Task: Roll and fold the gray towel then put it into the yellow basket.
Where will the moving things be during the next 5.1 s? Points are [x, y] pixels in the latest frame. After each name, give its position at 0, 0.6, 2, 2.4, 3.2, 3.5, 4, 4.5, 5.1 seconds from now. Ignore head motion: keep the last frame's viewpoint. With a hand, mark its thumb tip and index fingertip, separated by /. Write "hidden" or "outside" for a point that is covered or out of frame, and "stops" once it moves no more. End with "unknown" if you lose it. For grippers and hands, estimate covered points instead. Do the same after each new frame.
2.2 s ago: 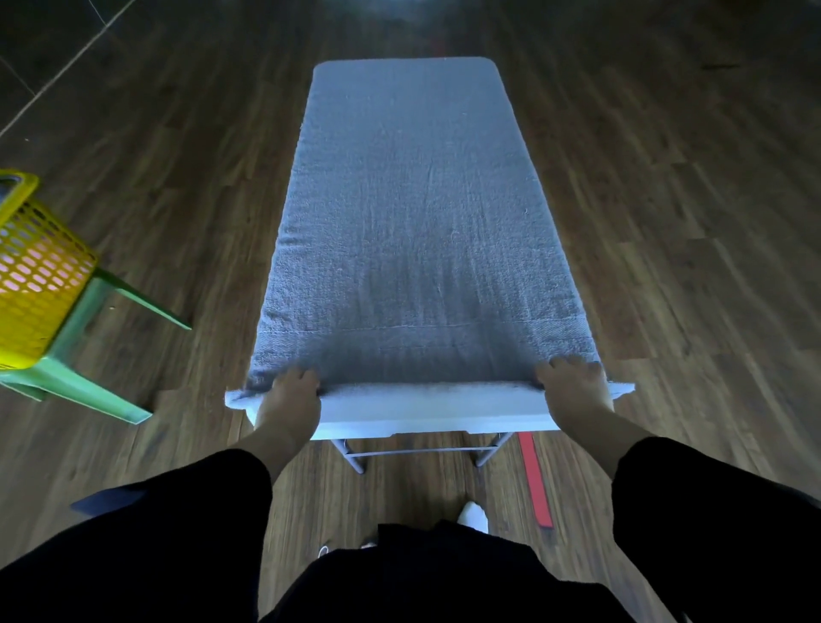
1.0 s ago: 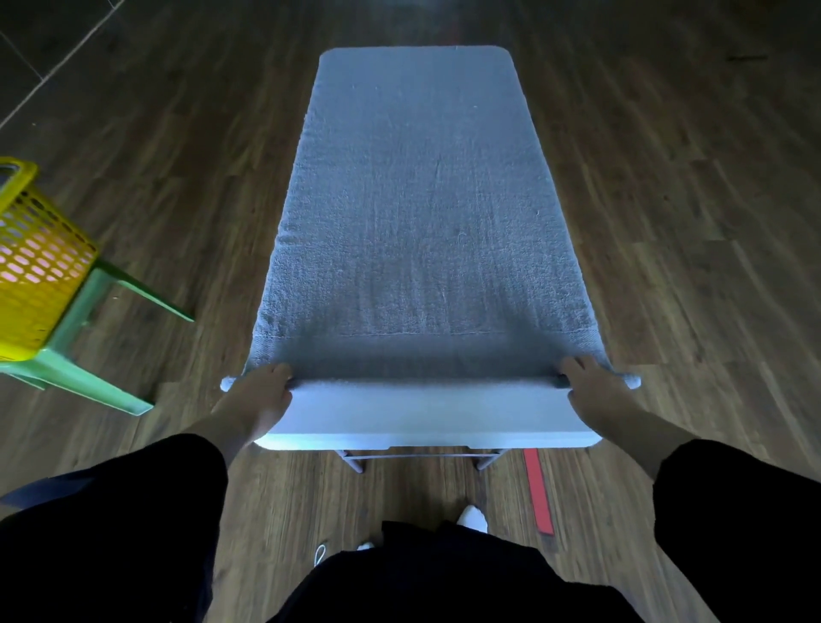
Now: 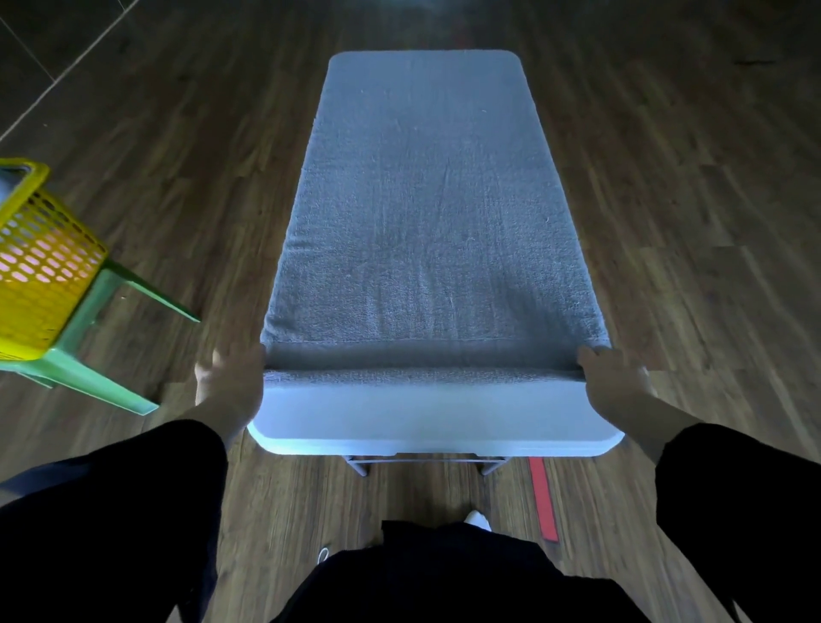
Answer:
gray towel: [430, 218] [434, 211] [424, 180] [427, 179] [426, 176] [426, 175] [425, 183] stops
left hand: [247, 366]/[259, 353] [292, 358]/[294, 355] [303, 323]/[305, 313] [322, 313]/[315, 313] [340, 306]/[329, 309] [338, 292]/[341, 284] [335, 309]/[332, 317] [330, 310]/[327, 305] [336, 302]/[326, 307]
right hand: [609, 378]/[590, 367] [575, 355]/[574, 339] [555, 310]/[558, 301] [542, 319]/[544, 315] [538, 310]/[538, 310] [548, 304]/[541, 295] [542, 313]/[545, 318] [545, 308]/[547, 308] [533, 306]/[536, 311]

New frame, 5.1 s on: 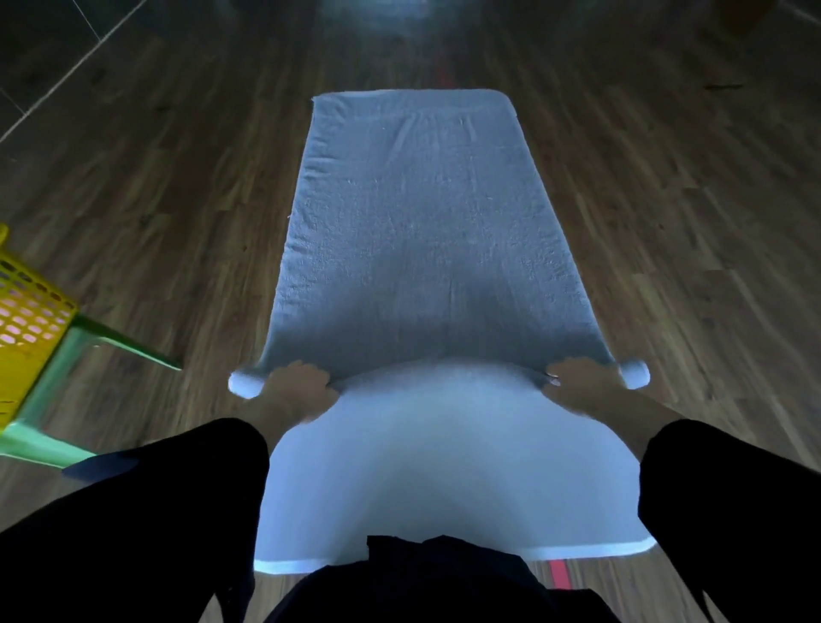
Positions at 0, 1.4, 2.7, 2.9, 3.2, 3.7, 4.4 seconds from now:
gray towel: [426, 251] [426, 272] [429, 273] [426, 276] [427, 274] [429, 279] [431, 293]
left hand: [333, 386]/[321, 388] [335, 399]/[317, 396] [338, 389]/[335, 385] [334, 363]/[331, 347] [338, 380]/[335, 354] [351, 375]/[343, 345] [348, 379]/[342, 346]
right hand: [549, 383]/[551, 384] [542, 397]/[542, 392] [554, 377]/[554, 375] [566, 360]/[558, 346] [546, 383]/[547, 356] [548, 370]/[545, 344] [543, 375]/[548, 353]

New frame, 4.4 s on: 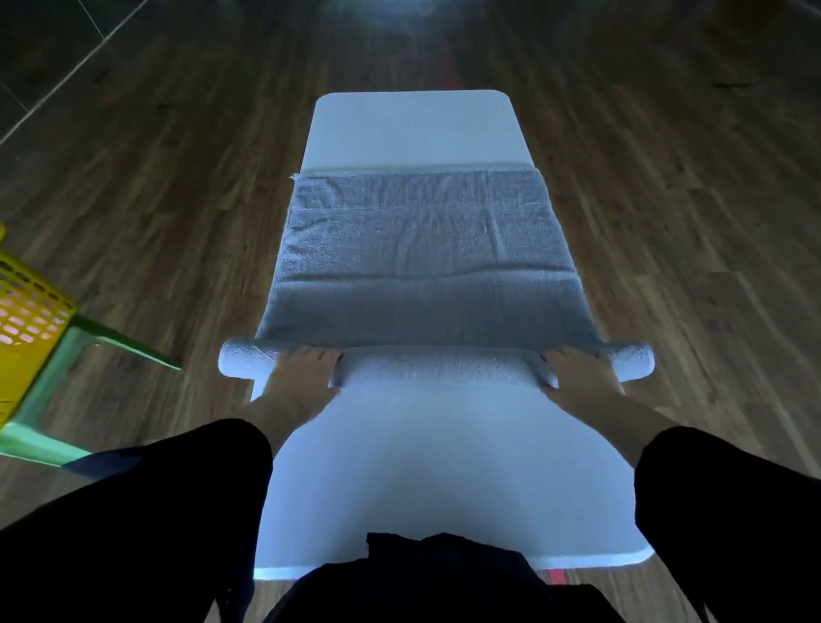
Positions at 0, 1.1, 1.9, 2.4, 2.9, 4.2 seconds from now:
gray towel: [427, 298] [427, 323] [430, 338] [433, 343] [434, 357] [431, 325]
left hand: [342, 384]/[336, 351] [358, 368]/[350, 348] [352, 390]/[350, 352] [354, 386]/[345, 344] [340, 350]/[337, 328] [334, 326]/[324, 305]
right hand: [540, 383]/[546, 359] [535, 367]/[535, 348] [538, 388]/[536, 357] [524, 382]/[535, 351] [541, 345]/[542, 327] [513, 323]/[526, 304]

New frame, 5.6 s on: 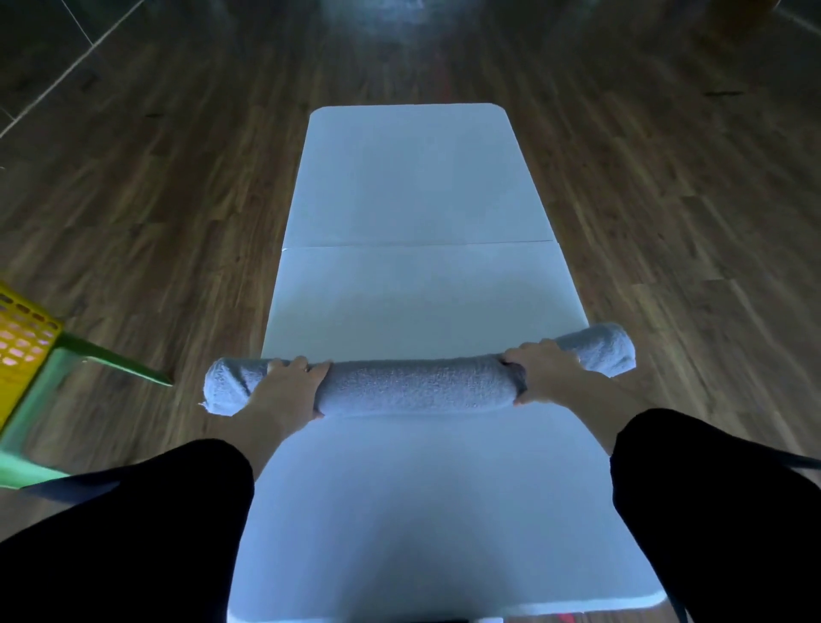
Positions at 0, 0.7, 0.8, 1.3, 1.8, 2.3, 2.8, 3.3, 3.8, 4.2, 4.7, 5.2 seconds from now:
gray towel: [421, 387] [459, 519] [461, 520] [478, 547] [414, 510] [433, 500] [438, 473] [399, 522] outside outside outside outside
left hand: [325, 411]/[327, 358] [303, 455]/[321, 394] [295, 463]/[314, 406] [321, 504]/[326, 451] [313, 530]/[315, 443] [361, 523]/[357, 432] [368, 571]/[378, 437] [335, 592]/[330, 535] outside outside outside outside
right hand: [513, 404]/[498, 360] [533, 423]/[542, 375] [530, 423]/[554, 372] [465, 439]/[477, 363] [383, 484]/[351, 423] [455, 478]/[446, 440] [526, 487]/[484, 401] [480, 526]/[426, 438] [205, 588]/[171, 547] outside outside outside

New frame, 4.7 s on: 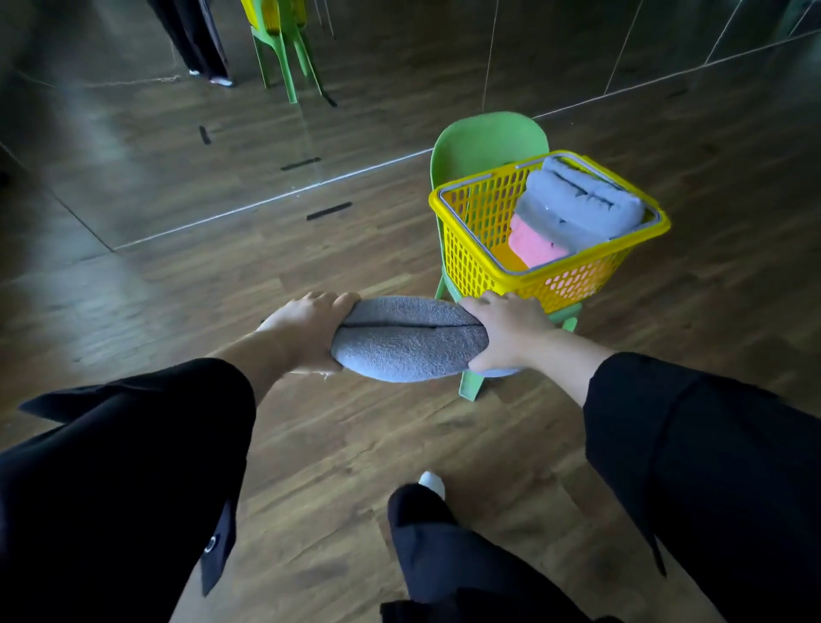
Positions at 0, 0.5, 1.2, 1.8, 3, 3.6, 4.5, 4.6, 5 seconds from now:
gray towel: [408, 335] [442, 175] [519, 204] [513, 260] [524, 268] stops
gray towel: [584, 197] [584, 197] [584, 197] [584, 197] [587, 190] [588, 195] [490, 262] [486, 268] [491, 279]
left hand: [334, 370]/[355, 308] [391, 183]/[409, 147] [480, 187]/[510, 174] [488, 239]/[508, 235] [543, 194]/[567, 179] [553, 184]/[577, 169] [459, 245]/[481, 242] [454, 249]/[476, 250] [477, 258]/[495, 256]
right hand: [475, 367]/[463, 310] [486, 208]/[490, 173] [523, 228]/[557, 212] [516, 275]/[540, 270] [557, 206]/[575, 196] [592, 217]/[633, 187] [494, 281]/[520, 271] [490, 286]/[514, 280] [493, 295]/[521, 288]

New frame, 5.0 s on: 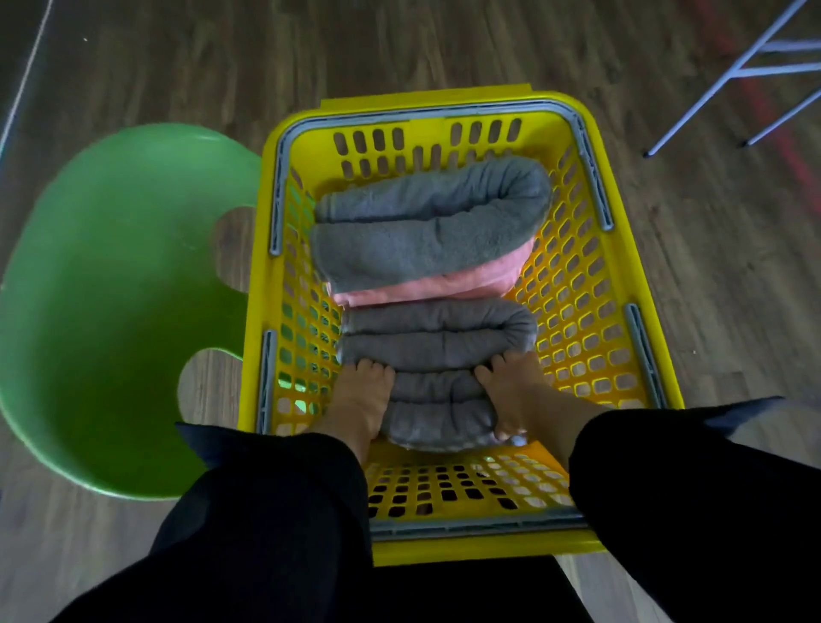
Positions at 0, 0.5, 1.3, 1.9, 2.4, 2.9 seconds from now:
gray towel: [431, 224] [431, 224] [441, 187] [439, 186] [433, 319] [439, 320]
left hand: [380, 408]/[387, 369] [388, 400]/[384, 378] [370, 280]/[366, 173] [369, 257]/[362, 189] [367, 367]/[367, 308] [368, 336]/[378, 289]
right hand: [498, 439]/[483, 370] [518, 431]/[489, 370] [510, 252]/[483, 152] [521, 255]/[505, 173] [527, 363]/[499, 284] [507, 337]/[497, 281]

